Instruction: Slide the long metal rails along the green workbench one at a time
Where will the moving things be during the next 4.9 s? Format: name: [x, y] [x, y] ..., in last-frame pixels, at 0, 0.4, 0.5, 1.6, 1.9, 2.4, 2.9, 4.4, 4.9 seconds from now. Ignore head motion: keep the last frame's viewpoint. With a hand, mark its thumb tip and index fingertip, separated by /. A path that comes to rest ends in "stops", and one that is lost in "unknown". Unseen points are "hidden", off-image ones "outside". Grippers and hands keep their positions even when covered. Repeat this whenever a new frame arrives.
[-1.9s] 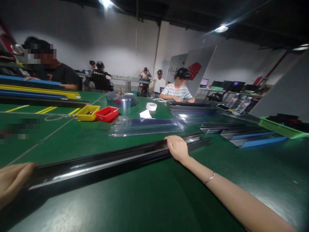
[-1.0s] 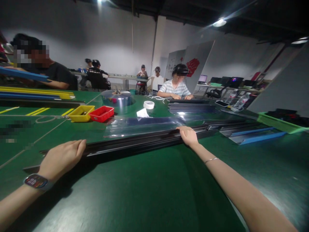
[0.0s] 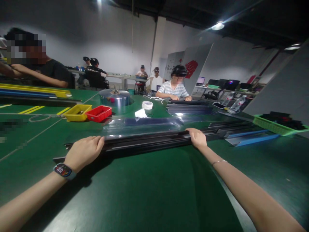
long black metal rail: [147, 142] [137, 150] [135, 151] [132, 151] stops
long clear plastic sheet: [143, 126] [143, 126] [143, 126] [140, 130] [140, 129] [140, 127] [140, 126] [140, 110] [139, 138]
left hand: [104, 141]/[101, 144] [73, 141]/[73, 140] [81, 138]/[81, 137] [101, 140]/[103, 129] [97, 141]/[101, 130] [97, 141]/[102, 132] unknown
right hand: [191, 132]/[186, 130] [182, 142]/[177, 140] [181, 140]/[177, 139] [152, 136]/[149, 126] [150, 135]/[150, 130] [151, 129]/[152, 130] [151, 129]/[152, 130] [154, 124]/[147, 95] [157, 159]/[147, 133]

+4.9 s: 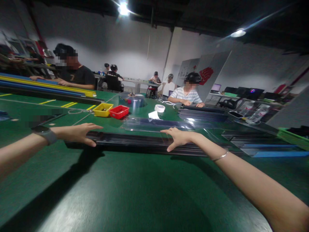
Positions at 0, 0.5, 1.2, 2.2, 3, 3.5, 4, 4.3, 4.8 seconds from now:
long black metal rail: [154, 144] [156, 144] [159, 144] [158, 145] [167, 148] [164, 147] [168, 145] [165, 145] [165, 145]
long clear plastic sheet: [154, 133] [155, 137] [158, 135] [158, 143] [169, 146] [166, 145] [169, 144] [166, 143] [165, 143]
left hand: [94, 143]/[103, 127] [99, 147]/[107, 128] [103, 147]/[109, 132] [105, 147]/[111, 132] [134, 154]/[135, 136] [122, 154]/[125, 136] [137, 151]/[138, 135] [133, 151]/[137, 130] [106, 149]/[114, 130]
right hand: [171, 152]/[162, 130] [146, 152]/[142, 130] [146, 147]/[142, 132] [151, 153]/[148, 135] [179, 157]/[173, 139] [169, 156]/[163, 138] [180, 153]/[174, 137] [179, 152]/[173, 136] [180, 155]/[172, 137]

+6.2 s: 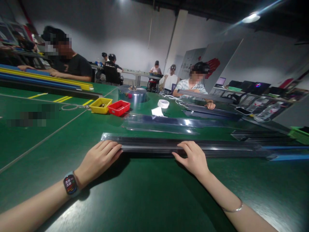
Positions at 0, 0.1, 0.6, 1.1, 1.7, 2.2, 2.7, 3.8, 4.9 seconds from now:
left hand: [119, 154]/[122, 147] [118, 154]/[121, 147] [117, 153]/[119, 147] [118, 153]/[118, 148] [118, 152]/[114, 147] [118, 153]/[113, 149] stops
right hand: [176, 153]/[178, 146] [177, 153]/[178, 146] [178, 150]/[180, 146] [179, 150]/[180, 148] [179, 150]/[181, 149] [180, 149]/[181, 150] [181, 147]/[182, 149] [180, 146]/[184, 152] [181, 146]/[182, 152]

